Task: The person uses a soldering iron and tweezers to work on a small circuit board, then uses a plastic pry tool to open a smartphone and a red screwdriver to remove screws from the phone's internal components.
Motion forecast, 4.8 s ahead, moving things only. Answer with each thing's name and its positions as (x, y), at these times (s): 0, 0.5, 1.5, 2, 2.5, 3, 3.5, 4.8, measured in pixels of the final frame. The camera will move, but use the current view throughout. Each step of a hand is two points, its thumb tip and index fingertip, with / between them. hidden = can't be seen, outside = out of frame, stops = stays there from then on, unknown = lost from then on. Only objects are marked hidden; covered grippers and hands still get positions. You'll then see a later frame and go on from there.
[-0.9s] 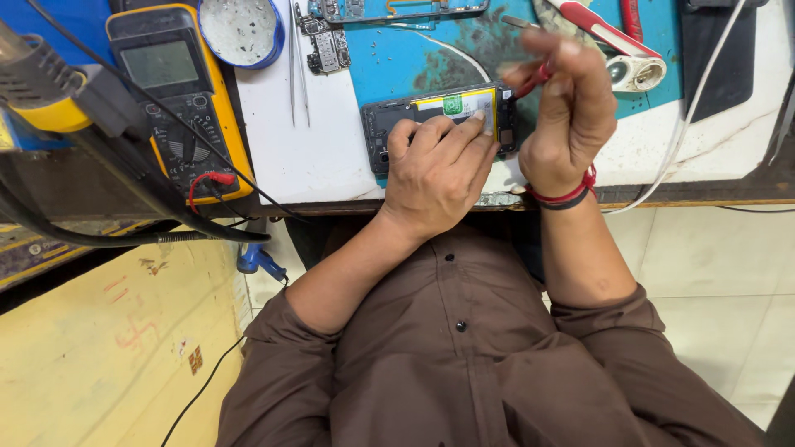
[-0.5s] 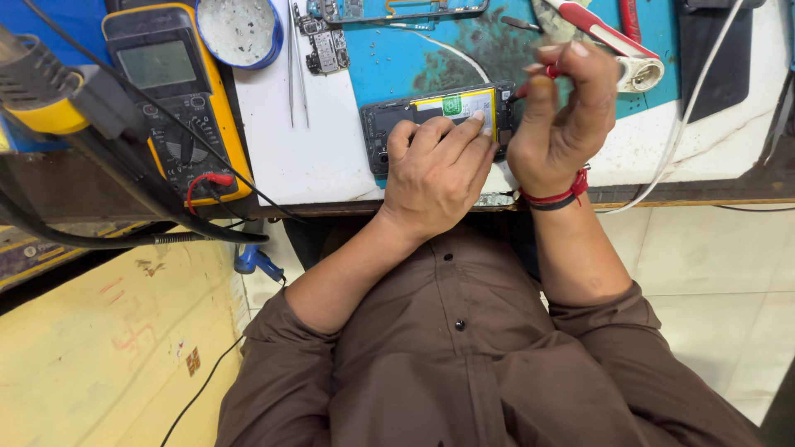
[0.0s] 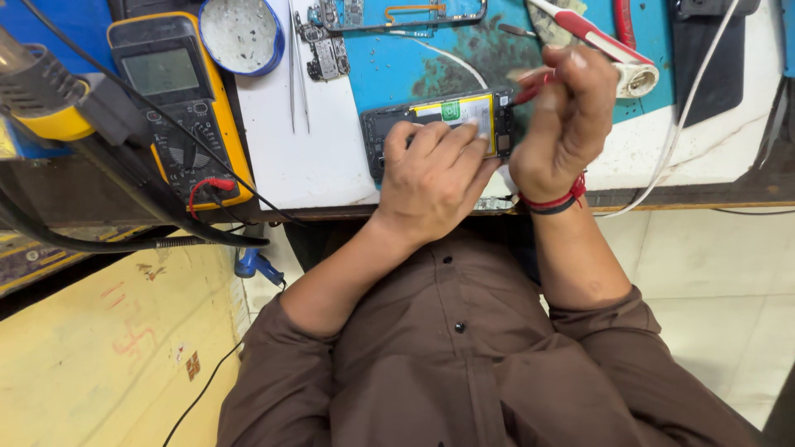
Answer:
red precision screwdriver: (532, 87) (542, 85) (550, 108) (544, 99) (537, 91) (537, 86) (534, 70) (547, 81)
left hand: (493, 160)/(485, 133) (465, 169)/(444, 102) (493, 149)/(484, 132) (492, 149)/(483, 130) (492, 148)/(483, 131) (493, 149)/(484, 132) (490, 147)/(482, 130) (496, 157)/(491, 140)
right hand: (555, 90)/(575, 55) (551, 89)/(568, 53) (568, 115)/(606, 93) (529, 100)/(537, 85) (536, 95)/(556, 66) (533, 87)/(547, 64) (531, 94)/(539, 72) (553, 92)/(583, 53)

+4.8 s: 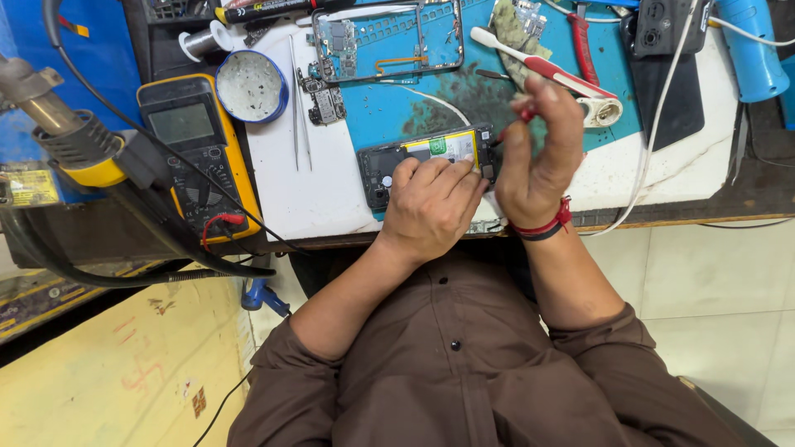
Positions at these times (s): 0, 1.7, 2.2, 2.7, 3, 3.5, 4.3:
red precision screwdriver: (523, 118) (505, 148) (506, 145) (507, 142) (513, 151) (515, 151) (541, 157)
left hand: (483, 185)/(477, 170) (489, 193)/(487, 183) unknown
right hand: (530, 127)/(551, 94) (486, 165)/(513, 144) (499, 150)/(513, 136) (516, 146)/(523, 132) (520, 153)/(527, 140) (521, 158)/(532, 141) (562, 163)/(602, 141)

